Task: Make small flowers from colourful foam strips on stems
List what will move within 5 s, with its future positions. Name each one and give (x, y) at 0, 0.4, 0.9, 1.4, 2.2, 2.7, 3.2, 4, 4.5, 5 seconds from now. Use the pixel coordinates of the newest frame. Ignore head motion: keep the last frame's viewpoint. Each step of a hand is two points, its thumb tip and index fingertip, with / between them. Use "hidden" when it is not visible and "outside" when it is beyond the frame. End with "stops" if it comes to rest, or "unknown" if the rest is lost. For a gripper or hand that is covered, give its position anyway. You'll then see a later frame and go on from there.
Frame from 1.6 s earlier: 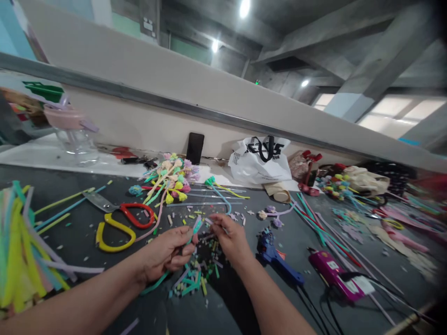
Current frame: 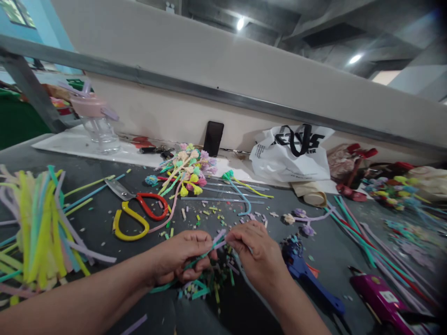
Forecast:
teal stem with flower tip: (203, 255) (205, 256) (205, 260) (214, 250) (214, 251) (215, 253) (213, 252) (213, 250) (209, 256) (212, 253)
left hand: (215, 242)/(215, 256) (216, 243)/(215, 259) (216, 247)/(215, 262) (220, 251)/(212, 264) (218, 253)/(214, 266) (218, 254)/(213, 268) (216, 251)/(212, 266) (218, 253)/(218, 254) (218, 261)/(219, 261) (214, 256)/(208, 270)
right hand: (232, 235)/(228, 244) (231, 236)/(227, 245) (231, 237)/(226, 246) (230, 239)/(226, 249) (223, 247)/(223, 240) (223, 246)/(226, 241) (223, 246)/(222, 238) (229, 244)/(227, 239) (226, 249)/(223, 242) (226, 251)/(223, 245)

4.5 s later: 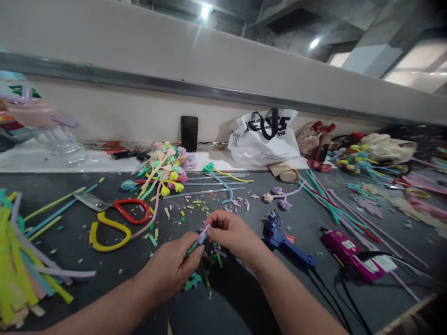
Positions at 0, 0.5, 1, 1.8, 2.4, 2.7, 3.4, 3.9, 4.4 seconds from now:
teal stem with flower tip: (194, 246) (196, 242) (197, 243) (191, 245) (187, 251) (186, 253) (172, 240) (171, 246) (175, 243)
blue hot glue gun: (279, 238) (279, 238) (279, 238) (279, 238) (279, 238) (279, 238) (279, 238) (282, 233) (255, 258)
left hand: (202, 248)/(206, 249) (199, 244)/(195, 259) (201, 243)/(199, 256) (198, 232)/(199, 248) (198, 235)/(202, 247) (199, 236)/(200, 249) (184, 225)/(187, 232) (183, 227)/(186, 237) (185, 224)/(188, 233)
right hand: (209, 236)/(205, 230) (209, 238)/(205, 232) (209, 236)/(206, 231) (206, 234)/(204, 224) (207, 229)/(206, 227) (207, 230)/(207, 228) (285, 233)/(278, 213) (292, 243)/(284, 233) (250, 268)/(229, 264)

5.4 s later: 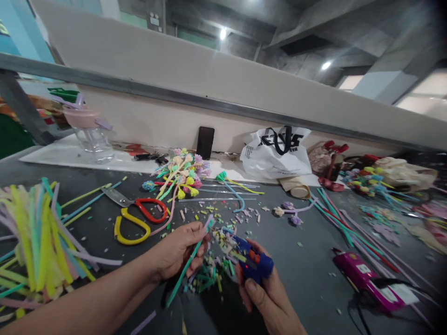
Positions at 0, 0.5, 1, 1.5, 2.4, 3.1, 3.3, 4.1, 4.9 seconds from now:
teal stem with flower tip: (196, 249) (195, 250) (197, 251) (195, 248) (190, 238) (192, 256) (193, 261) (192, 267) (211, 252)
blue hot glue gun: (253, 261) (261, 261) (295, 258) stops
left hand: (207, 228)/(207, 239) (207, 229)/(207, 239) (208, 232)/(208, 244) (206, 231)/(206, 241) (200, 223)/(202, 230) (213, 239)/(211, 251) (214, 243)/(212, 255) (217, 248)/(215, 261) (218, 247)/(217, 259)
right hand: (249, 276)/(249, 243) (259, 276)/(256, 243) (300, 273)/(298, 246) (281, 255)/(270, 235) (211, 256)/(204, 259) (226, 237)/(223, 241) (226, 241)/(222, 246) (230, 243)/(220, 251) (225, 245)/(217, 232)

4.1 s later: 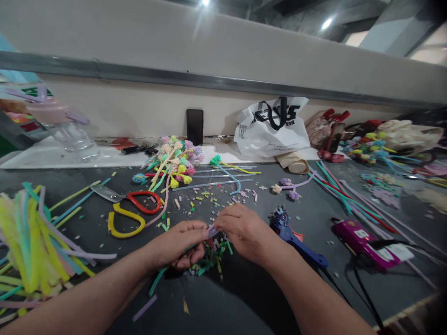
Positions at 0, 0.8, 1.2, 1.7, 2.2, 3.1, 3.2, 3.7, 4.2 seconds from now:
teal stem with flower tip: (187, 252) (206, 235) (207, 237) (210, 238) (210, 240) (208, 243) (208, 242) (207, 244) (195, 249)
left hand: (211, 231)/(211, 243) (213, 229)/(213, 242) (215, 232)/(213, 245) (215, 235)/(213, 249) (215, 238)/(213, 251) (213, 244)/(212, 252) (214, 242)/(213, 250) (215, 237)/(214, 246) (211, 226)/(208, 239)
right hand: (224, 225)/(215, 233) (219, 227)/(211, 215) (217, 229)/(215, 226) (218, 231)/(214, 226) (219, 233)/(214, 227) (217, 239)/(212, 233) (218, 240)/(213, 232) (212, 236)/(210, 227) (227, 201)/(221, 210)

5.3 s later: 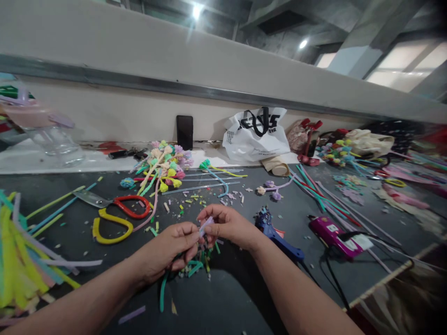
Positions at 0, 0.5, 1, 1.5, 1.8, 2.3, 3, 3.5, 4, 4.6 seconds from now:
teal stem with flower tip: (189, 245) (171, 234) (167, 227) (169, 228) (170, 230) (170, 233) (174, 241) (175, 245) (172, 252) (171, 260)
blue hot glue gun: (270, 231) (270, 231) (270, 231) (270, 231) (270, 231) (270, 231) (270, 231) (270, 235) (259, 247) (225, 261)
left hand: (204, 232)/(202, 245) (186, 211)/(187, 219) (180, 207)/(181, 212) (181, 208)/(183, 214) (183, 209)/(184, 217) (184, 211)/(184, 220) (193, 215)/(188, 224) (194, 221)/(188, 234) (197, 223)/(190, 235) (197, 227)/(193, 236)
right hand: (203, 229)/(200, 221) (208, 210)/(207, 205) (196, 239)/(187, 244) (199, 233)/(194, 234) (191, 255)/(191, 252) (198, 236)/(192, 236) (211, 214)/(208, 217) (287, 253)/(274, 227) (258, 259)/(254, 250) (228, 273)/(221, 264)

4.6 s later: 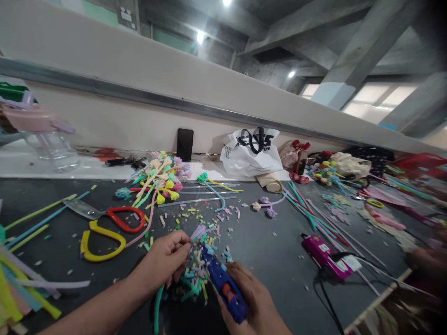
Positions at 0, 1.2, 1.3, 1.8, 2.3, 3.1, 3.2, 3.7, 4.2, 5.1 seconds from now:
teal stem with flower tip: (166, 280) (166, 279) (166, 279) (167, 272) (165, 276) (165, 279) (165, 277) (165, 281) (163, 288) (162, 294)
blue hot glue gun: (223, 283) (224, 275) (233, 271) (263, 247) stops
short teal foam strip: hidden hidden hidden hidden (191, 289) (198, 253) (198, 255) (190, 257) (208, 241) (200, 250)
left hand: (194, 244)/(190, 253) (194, 243)/(189, 254) (194, 242)/(188, 253) (194, 241)/(187, 250) (193, 241)/(187, 248) (194, 242)/(190, 250) (194, 242)/(189, 250) (194, 244)/(192, 251) (194, 249)/(194, 257) (193, 254)/(199, 262)
right hand: (225, 296)/(219, 286) (229, 290)/(223, 284) (237, 286)/(230, 270) (268, 257)/(268, 242) (202, 287)/(199, 295) (206, 248)/(202, 253) (206, 249)/(202, 256) (200, 251)/(193, 259) (218, 240)/(214, 245) (211, 244)/(206, 250)

